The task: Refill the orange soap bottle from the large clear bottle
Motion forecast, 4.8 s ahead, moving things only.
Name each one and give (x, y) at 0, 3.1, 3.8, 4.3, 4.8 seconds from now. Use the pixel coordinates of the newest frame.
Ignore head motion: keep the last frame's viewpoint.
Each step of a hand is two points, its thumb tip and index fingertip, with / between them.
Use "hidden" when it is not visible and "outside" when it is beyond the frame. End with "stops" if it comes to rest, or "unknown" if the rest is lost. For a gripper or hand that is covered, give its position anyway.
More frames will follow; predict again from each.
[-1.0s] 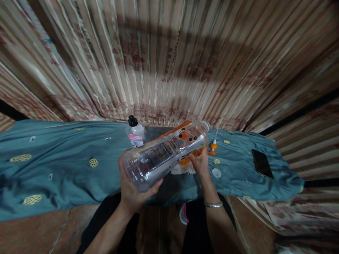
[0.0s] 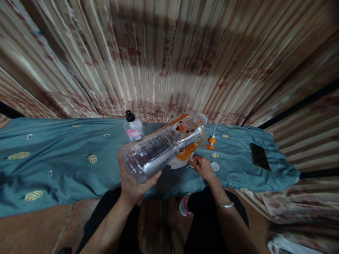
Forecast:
right hand: (186, 161)/(194, 166) (195, 149)/(198, 137) (177, 150)/(188, 138) stops

